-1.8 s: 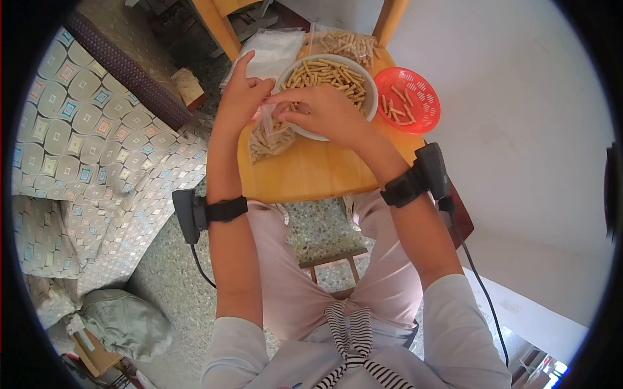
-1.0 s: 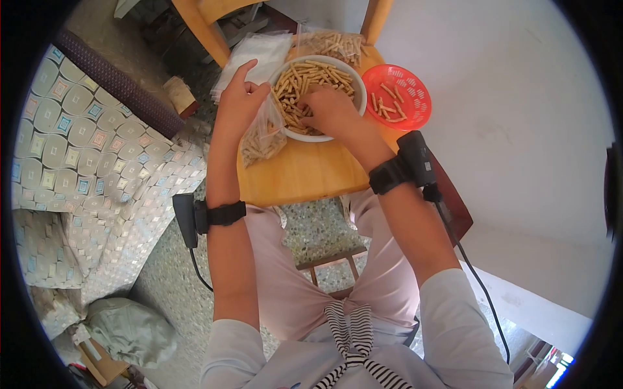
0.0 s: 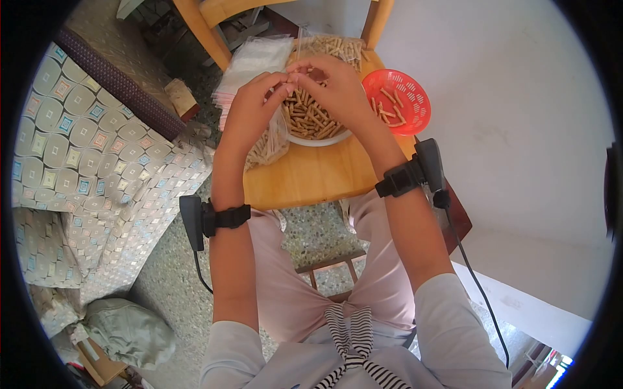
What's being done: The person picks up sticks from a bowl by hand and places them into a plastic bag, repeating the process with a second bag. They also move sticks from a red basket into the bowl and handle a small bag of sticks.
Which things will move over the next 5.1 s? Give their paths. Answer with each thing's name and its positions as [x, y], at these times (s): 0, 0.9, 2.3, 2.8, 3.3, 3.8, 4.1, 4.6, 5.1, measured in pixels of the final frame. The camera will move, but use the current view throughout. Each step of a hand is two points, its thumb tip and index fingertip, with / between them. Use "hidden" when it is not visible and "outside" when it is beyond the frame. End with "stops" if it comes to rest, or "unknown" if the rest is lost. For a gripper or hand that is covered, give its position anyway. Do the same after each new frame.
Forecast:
clear plastic bag partly filled with sticks: [270, 141] [267, 139] [265, 143] [270, 140] [278, 144] [280, 147] [282, 146] [279, 143] [274, 142]
short tan stick: [289, 80] [276, 76] [278, 123] hidden hidden hidden hidden hidden hidden
short tan stick: hidden hidden hidden hidden [316, 72] [304, 71] [299, 70] [300, 67] [294, 70]
left hand: [293, 88]/[291, 81] [278, 77]/[275, 72] [272, 103]/[255, 69] [267, 86]/[262, 73] [292, 88]/[288, 75] [302, 78]/[302, 68] [298, 77]/[296, 67] [297, 76]/[290, 65] [292, 79]/[289, 71]
right hand: [293, 81]/[290, 73] [285, 85]/[281, 79] [276, 136]/[275, 127] [326, 84]/[323, 68] [320, 75]/[320, 71] [308, 77]/[308, 66] [306, 75]/[306, 67] [310, 68]/[312, 59] [291, 83]/[289, 77]

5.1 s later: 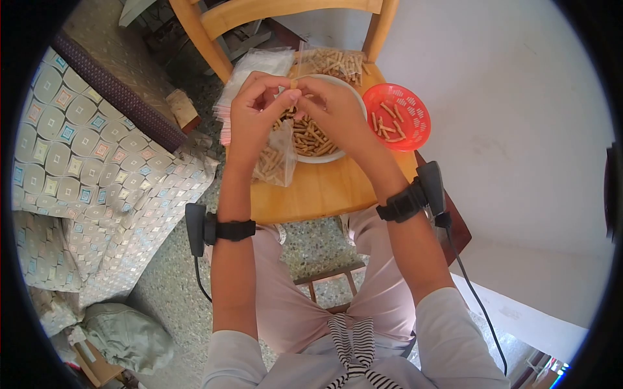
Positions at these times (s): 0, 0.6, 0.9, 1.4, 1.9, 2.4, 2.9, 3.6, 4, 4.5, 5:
short tan stick: [294, 87] [290, 79] [298, 85] [280, 130] hidden hidden hidden hidden hidden hidden hidden
short tan stick: hidden hidden hidden hidden hidden hidden [307, 94] [294, 85] [304, 85] [308, 86] [304, 78]
left hand: [292, 96]/[289, 88] [292, 87]/[290, 79] [300, 98]/[296, 79] [281, 125]/[278, 81] [265, 104]/[255, 74] [287, 104]/[288, 91] [295, 105]/[292, 92] [291, 92]/[289, 82] [303, 93]/[302, 83] [302, 92]/[298, 82] [295, 91]/[291, 84]
right hand: [291, 100]/[289, 93] [300, 89]/[300, 79] [306, 84]/[307, 76] [282, 135]/[281, 130] [275, 136]/[275, 133] [325, 112]/[318, 98] [314, 99]/[315, 89] [305, 88]/[306, 79] [300, 95]/[302, 85] [312, 97]/[315, 89] [313, 79]/[316, 69]

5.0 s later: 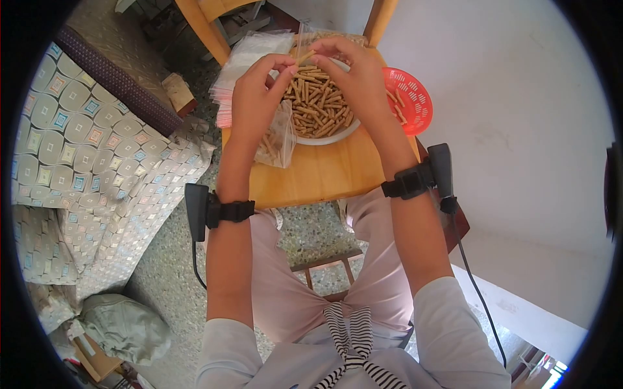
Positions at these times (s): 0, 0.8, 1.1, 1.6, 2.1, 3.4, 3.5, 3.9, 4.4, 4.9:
clear plastic bag partly filled with sticks: [276, 141] [280, 145] [275, 150] [268, 146] [264, 150] [274, 146] [276, 145] [280, 147] [275, 144] [273, 147]
short tan stick: [304, 58] [290, 65] [313, 63] [322, 62] [285, 107] hidden hidden hidden hidden hidden
short tan stick: hidden hidden hidden hidden hidden [296, 82] [296, 77] [292, 73] [297, 66] [303, 106]
left hand: [295, 71]/[291, 65] [297, 71]/[291, 64] [305, 107]/[287, 66] [277, 102]/[276, 70] [265, 114]/[253, 86] [291, 85]/[289, 71] [295, 85]/[294, 71] [299, 82]/[297, 76] [292, 72]/[295, 55] [291, 100]/[279, 79]
right hand: [314, 59]/[317, 49] [295, 69]/[297, 61] [312, 65]/[313, 59] [321, 66]/[324, 61] [287, 102]/[289, 96] [305, 93]/[309, 82] [300, 88]/[305, 75] [292, 81]/[295, 65] [302, 75]/[302, 66] [310, 108]/[312, 102]

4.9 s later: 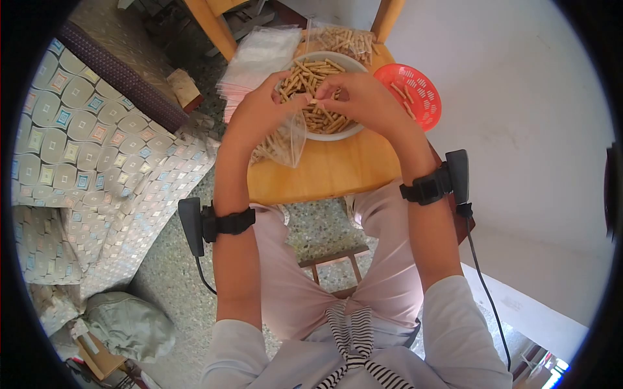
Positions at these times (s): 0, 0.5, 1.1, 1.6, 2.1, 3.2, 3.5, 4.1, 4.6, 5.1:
short tan stick: [313, 101] [287, 122] hidden hidden hidden hidden hidden hidden hidden hidden
short tan stick: hidden hidden hidden hidden hidden hidden [303, 82] [316, 69] [327, 73] [307, 59]
left hand: [301, 95]/[288, 74] [285, 101]/[287, 79] [299, 85]/[295, 82] [297, 86]/[293, 82] [303, 75]/[303, 72] [285, 76]/[294, 67] [293, 74]/[296, 66] [316, 74]/[313, 67] [325, 78]/[323, 70] [304, 65]/[299, 56]
right hand: [321, 103]/[322, 98] [294, 129]/[290, 123] [329, 111]/[323, 96] [318, 101]/[320, 96] [307, 83]/[309, 80] [308, 105]/[304, 93] [309, 93]/[307, 87] [311, 75]/[311, 67] [315, 77]/[311, 66] [316, 66]/[314, 53]

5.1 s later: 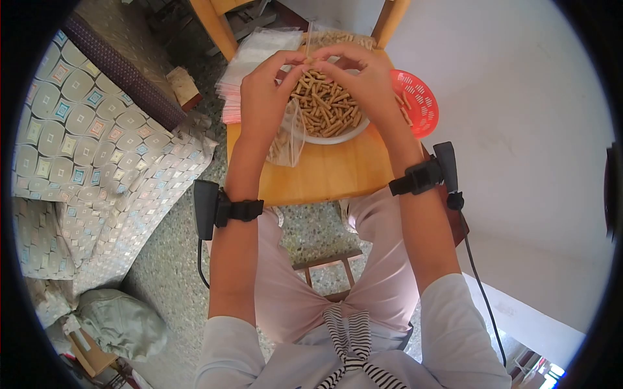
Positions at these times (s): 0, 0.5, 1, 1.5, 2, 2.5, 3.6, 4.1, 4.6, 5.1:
clear plastic bag partly filled with sticks: [287, 139] [288, 141] [284, 154] [269, 140] [281, 140] [285, 146] [281, 139] [285, 139] [289, 148] [271, 142]
short tan stick: [309, 62] [302, 71] [314, 73] [277, 123] hidden hidden hidden hidden hidden hidden
short tan stick: hidden hidden hidden hidden hidden hidden [304, 78] [306, 68] [315, 107] [279, 118]
left hand: [305, 68]/[301, 58] [309, 75]/[307, 60] [304, 118]/[299, 89] [280, 90]/[278, 65] [295, 77]/[295, 75] [318, 95]/[314, 93] [298, 74]/[294, 69] [311, 70]/[306, 64] [307, 127]/[300, 89] [273, 111]/[270, 80]
right hand: [317, 70]/[315, 56] [308, 75]/[307, 65] [317, 72]/[319, 66] [283, 123]/[280, 120] [323, 113]/[322, 104] [334, 121]/[327, 114] [310, 81]/[316, 73] [308, 77]/[311, 71] [327, 98]/[327, 91] [281, 122]/[282, 115]

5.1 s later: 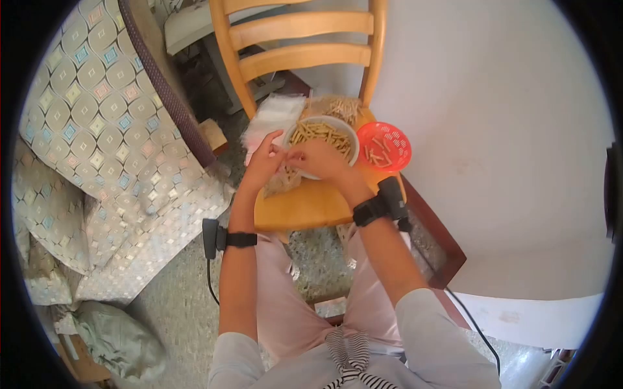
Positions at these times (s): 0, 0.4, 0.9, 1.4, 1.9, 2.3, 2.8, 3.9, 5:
short tan stick: hidden hidden hidden hidden [289, 134] [285, 130] [280, 135] [299, 156] hidden
left hand: [283, 156]/[281, 134] [287, 156]/[286, 142] [293, 155]/[294, 146] [285, 153]/[284, 145] [289, 147]/[286, 135] [283, 138]/[287, 129] [272, 140]/[273, 130] [292, 163]/[294, 152] [276, 146]/[274, 134]
right hand: [289, 163]/[289, 158] [318, 146]/[313, 134] [318, 160]/[313, 157] [310, 156]/[306, 151] [296, 136]/[296, 131] [287, 133]/[291, 124] [289, 138]/[289, 132] [301, 161]/[301, 161] [320, 161]/[317, 153]

